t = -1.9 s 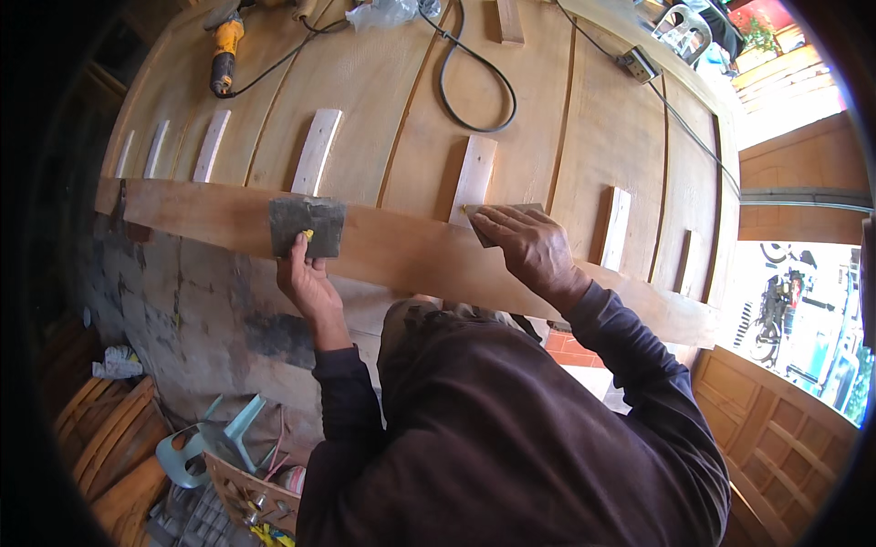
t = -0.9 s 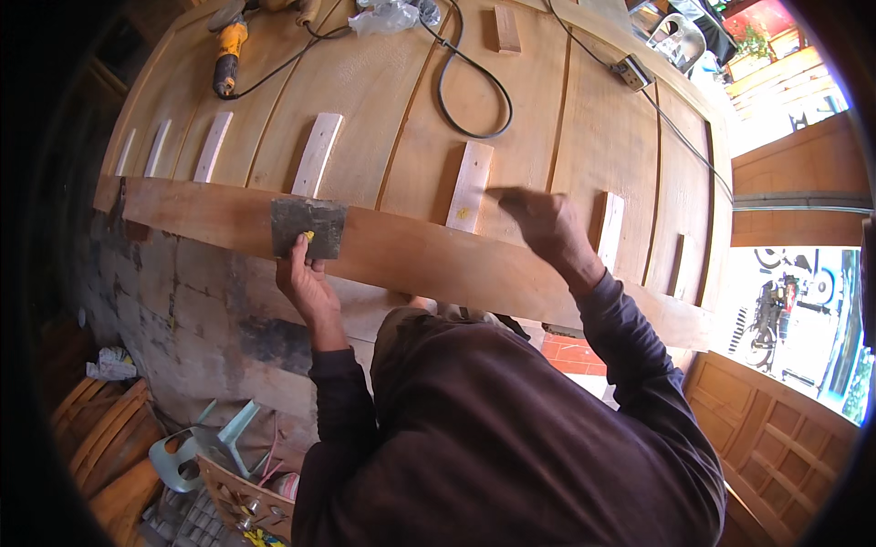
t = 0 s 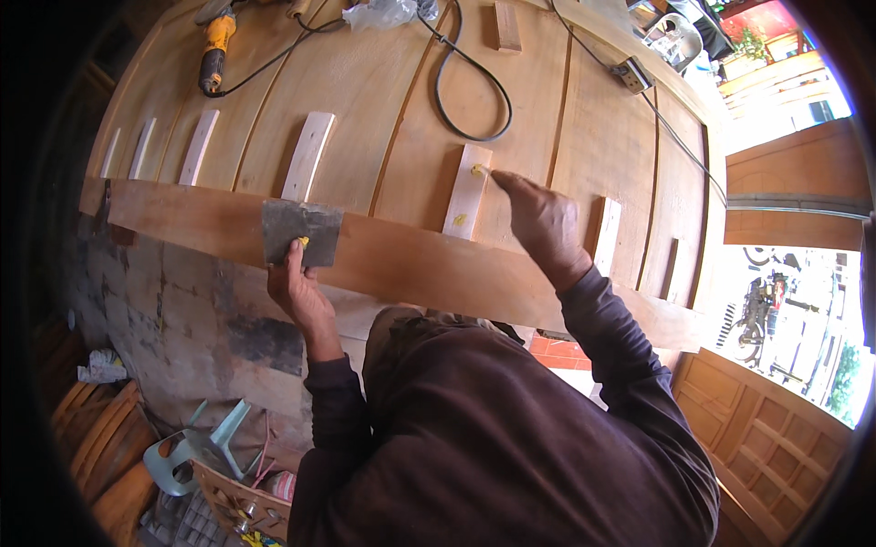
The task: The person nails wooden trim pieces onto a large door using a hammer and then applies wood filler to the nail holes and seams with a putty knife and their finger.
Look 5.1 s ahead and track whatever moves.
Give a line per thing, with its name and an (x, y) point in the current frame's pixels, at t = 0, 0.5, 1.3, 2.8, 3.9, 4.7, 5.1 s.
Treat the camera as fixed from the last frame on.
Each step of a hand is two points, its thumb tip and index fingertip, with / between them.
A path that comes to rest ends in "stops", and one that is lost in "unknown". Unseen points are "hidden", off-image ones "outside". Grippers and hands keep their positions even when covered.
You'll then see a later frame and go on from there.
silver metal putty scraper with a dab of yellow filler: (301, 234) (330, 236) (436, 224) (393, 214) stops
dark metal putty scraper with a yellow-smeared corner: (501, 178) (519, 193) (494, 235) (497, 194) (503, 169) (493, 240) (494, 210)
left hand: (294, 243)/(287, 235) (317, 242)/(314, 235) (431, 226)/(433, 224) (381, 223)/(385, 235) stops
right hand: (509, 193)/(496, 178) (519, 177)/(510, 171) (482, 263)/(466, 243) (506, 206)/(485, 188) (503, 175)/(492, 167) (486, 254)/(468, 231) (506, 221)/(486, 210)

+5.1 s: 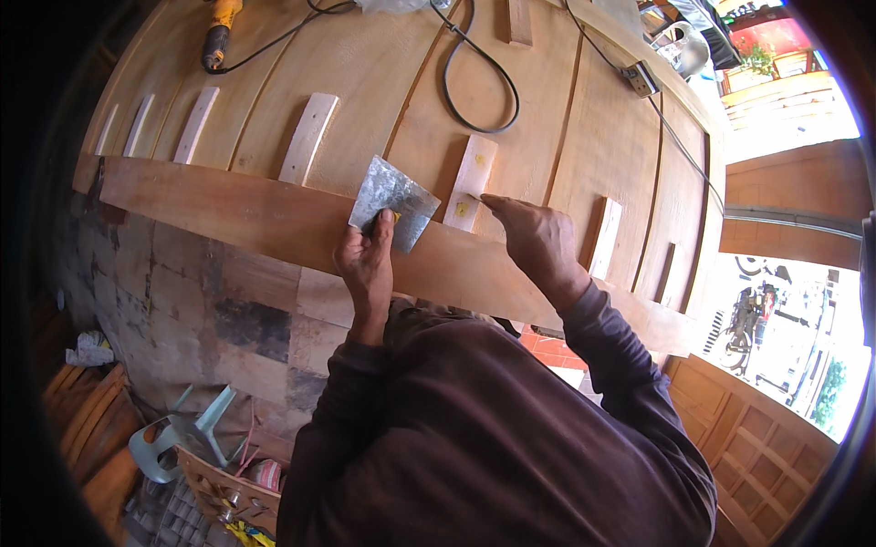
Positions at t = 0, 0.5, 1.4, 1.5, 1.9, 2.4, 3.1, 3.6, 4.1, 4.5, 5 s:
silver metal putty scraper with a dab of yellow filler: (393, 204) (392, 203) (394, 207) (394, 205) (397, 206) (394, 207) (394, 205) (392, 205) (391, 203) (389, 217) (506, 244)
dark metal putty scraper with a yellow-smeared corner: (495, 204) (496, 217) (496, 237) (501, 218) (491, 234) (495, 237) (495, 203) (494, 210) (486, 248) (618, 288) (645, 268)
left hand: (384, 212)/(388, 224) (383, 212)/(387, 227) (384, 214)/(388, 221) (385, 215)/(389, 222) (387, 216)/(392, 221) (385, 210)/(388, 234) (383, 220)/(383, 220) (382, 214)/(386, 229) (379, 212)/(380, 208) (377, 222)/(371, 217) (493, 243)/(491, 240)
right hand: (508, 215)/(487, 203) (497, 231)/(481, 210) (493, 257)/(472, 226) (502, 236)/(487, 207) (486, 245)/(470, 216) (494, 250)/(475, 229) (507, 218)/(481, 200) (502, 223)/(479, 209) (498, 255)/(479, 246) (621, 284)/(615, 272) (645, 263)/(642, 252)

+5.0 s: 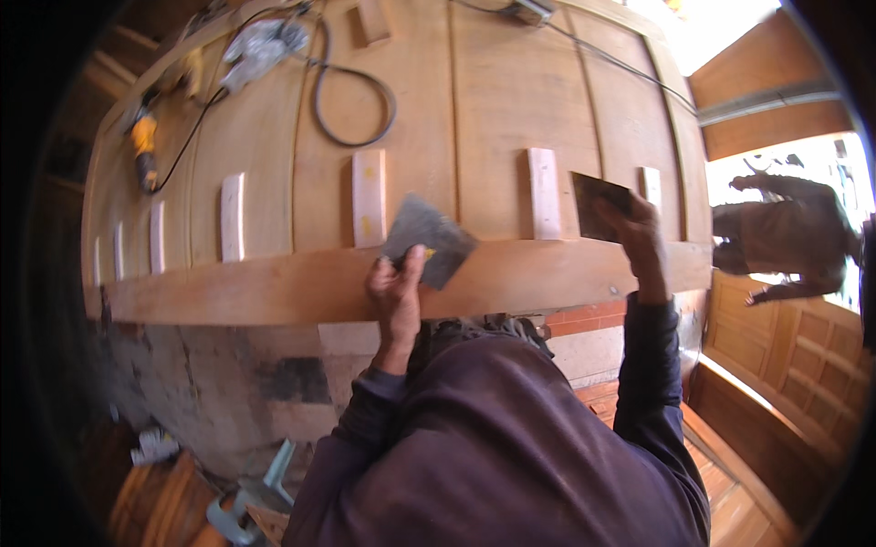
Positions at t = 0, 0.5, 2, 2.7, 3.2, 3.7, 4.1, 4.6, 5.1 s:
dark metal putty scraper with a yellow-smeared corner: (604, 208) (602, 194) (565, 193) (563, 175) (577, 204) (574, 238) (575, 248) (569, 225) (566, 237)
left hand: (411, 247)/(412, 244) (419, 259)/(415, 256) (422, 265)/(412, 259) (423, 260)/(423, 263) (421, 263)/(411, 257) (424, 262)/(413, 256) stops
right hand: (599, 202)/(594, 191) (595, 185)/(585, 174) (558, 207)/(542, 182) (568, 185)/(543, 171) (589, 220)/(568, 207) (567, 258)/(547, 229) (572, 261)/(549, 240) (576, 234)/(553, 224) (573, 239)/(548, 230)

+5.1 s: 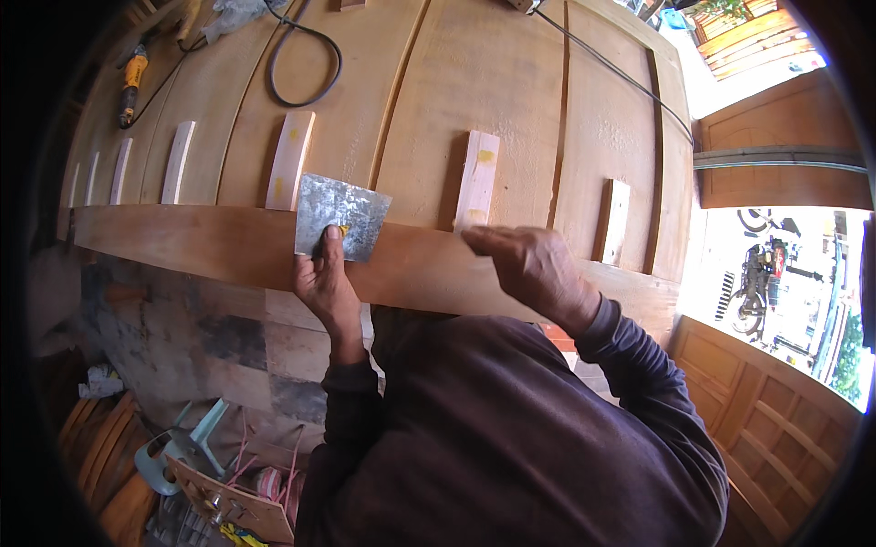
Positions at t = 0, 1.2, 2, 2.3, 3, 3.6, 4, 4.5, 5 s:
silver metal putty scraper with a dab of yellow filler: (341, 217) (344, 228) (349, 213) (355, 214) (363, 215) stops
dark metal putty scraper with a yellow-smeared corner: (493, 237) (641, 307) (644, 214) (630, 224) (617, 234) (623, 216) (627, 221) (622, 223) (636, 219)
left hand: (331, 232)/(326, 223) (331, 237)/(323, 229) (342, 224)/(325, 220) (347, 224)/(330, 215) (354, 225)/(346, 221) stops
right hand: (502, 240)/(472, 224) (650, 308)/(650, 293) (643, 218)/(639, 205) (623, 236)/(623, 208) (608, 243)/(607, 217) (623, 228)/(613, 206) (623, 237)/(610, 221) (610, 234)/(610, 204) (634, 229)/(626, 212)

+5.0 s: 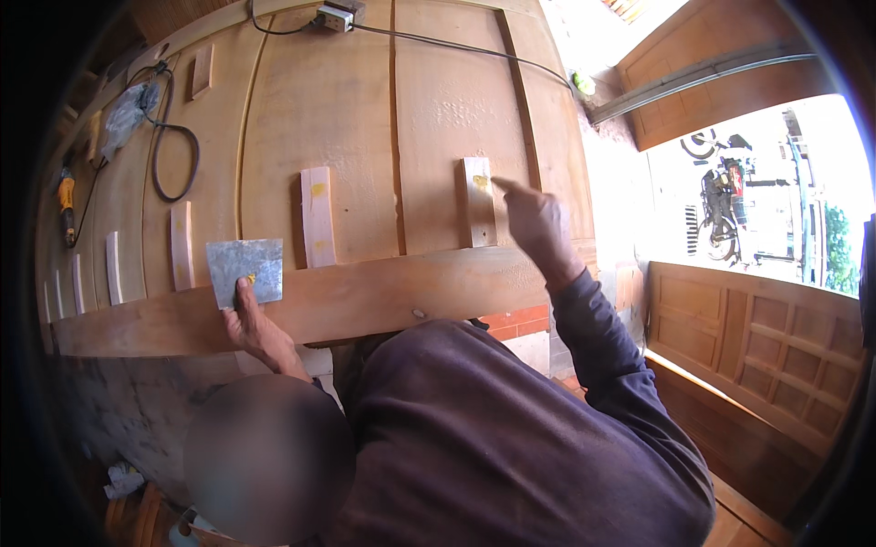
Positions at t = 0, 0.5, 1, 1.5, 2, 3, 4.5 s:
silver metal putty scraper with a dab of yellow filler: (246, 272) (246, 271) (247, 269) (244, 272) (237, 277) (393, 310) (516, 307)
dark metal putty scraper with a yellow-smeared corner: (509, 189) (493, 199) (498, 181) (509, 208) (554, 230) (570, 215) (483, 200)
left hand: (240, 282)/(239, 282) (239, 281)/(241, 279) (241, 280)/(240, 278) (239, 281)/(235, 277) (233, 286)/(225, 283) (393, 322)/(371, 320) (526, 320)/(512, 315)
right hand: (510, 199)/(496, 185) (500, 207)/(483, 198) (507, 190)/(484, 182) (509, 213)/(500, 204) (561, 216)/(552, 210) (579, 204)/(567, 194) (487, 197)/(482, 220)

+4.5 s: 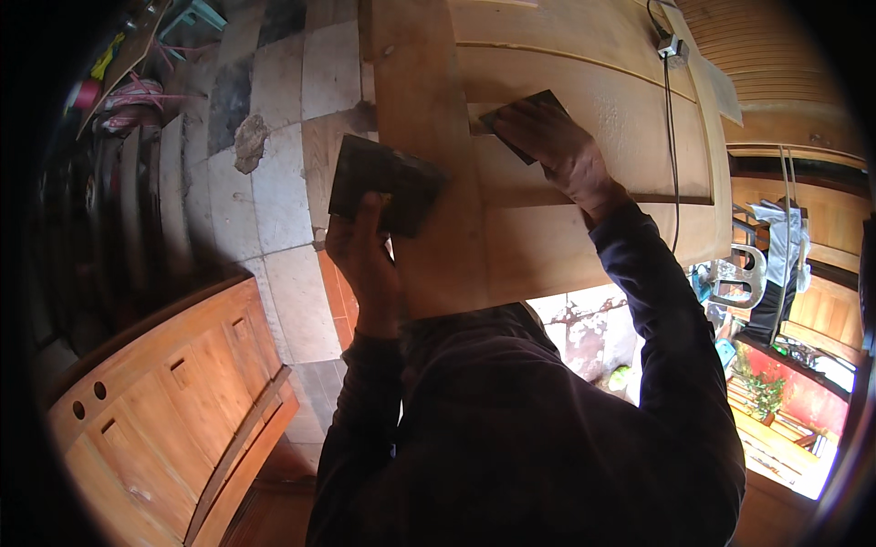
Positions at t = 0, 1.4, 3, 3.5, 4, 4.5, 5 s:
silver metal putty scraper with a dab of yellow filler: (385, 186) (380, 188) (391, 151) (394, 153) (398, 157) (390, 160) (366, 152)
dark metal putty scraper with a yellow-smeared corner: (527, 124) (529, 127) (488, 152) (500, 145) (483, 149) (519, 147) (481, 161)
left hand: (366, 200)/(374, 185) (364, 199)/(365, 191) (372, 148)/(377, 149) (376, 150)/(381, 146) (378, 158)/(382, 150) (374, 158)/(375, 155) (349, 148)/(356, 144)
right hand: (530, 137)/(504, 121) (550, 138)/(517, 128) (490, 167)/(474, 130) (496, 158)/(491, 137) (479, 164)/(490, 133) (512, 155)/(507, 131) (474, 173)/(467, 144)

